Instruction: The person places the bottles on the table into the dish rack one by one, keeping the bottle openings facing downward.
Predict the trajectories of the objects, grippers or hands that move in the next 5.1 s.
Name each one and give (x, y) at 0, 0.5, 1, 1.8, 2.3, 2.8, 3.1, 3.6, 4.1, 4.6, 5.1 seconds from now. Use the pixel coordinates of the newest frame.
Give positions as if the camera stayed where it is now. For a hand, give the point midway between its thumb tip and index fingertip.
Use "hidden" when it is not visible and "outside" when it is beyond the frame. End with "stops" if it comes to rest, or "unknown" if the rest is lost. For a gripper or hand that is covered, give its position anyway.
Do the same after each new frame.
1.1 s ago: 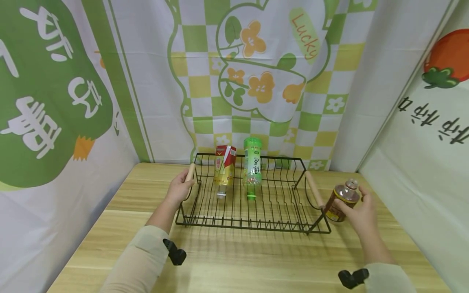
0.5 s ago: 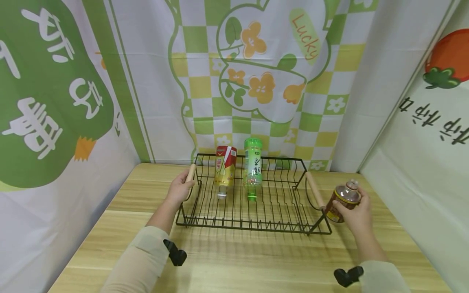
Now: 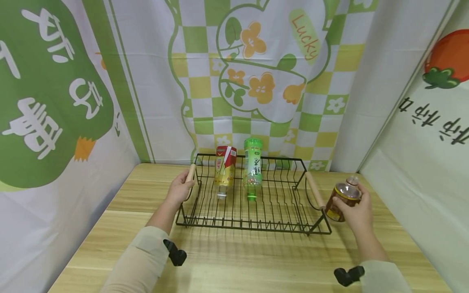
brown-labeled plastic bottle: (343, 199) (342, 193) (342, 181) (321, 167) (301, 169) (285, 175) (276, 176) (262, 183) (255, 185) stops
right hand: (350, 190) (350, 181) (349, 168) (325, 153) (303, 158) (285, 166) (276, 172) (261, 181) (254, 184) (252, 187) (258, 182)

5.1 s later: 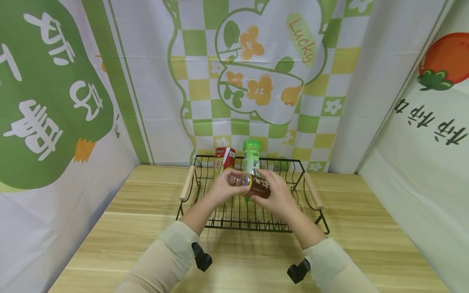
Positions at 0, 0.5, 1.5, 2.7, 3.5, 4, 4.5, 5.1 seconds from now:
brown-labeled plastic bottle: (255, 186) (248, 173) (254, 169) (260, 169) (282, 164) (283, 169) (283, 173) hidden
left hand: (249, 180) (237, 170) (244, 172) (247, 176) (194, 171) stops
right hand: (257, 182) (266, 180) (267, 176) (270, 170) (291, 164) (292, 167) (290, 171) unknown

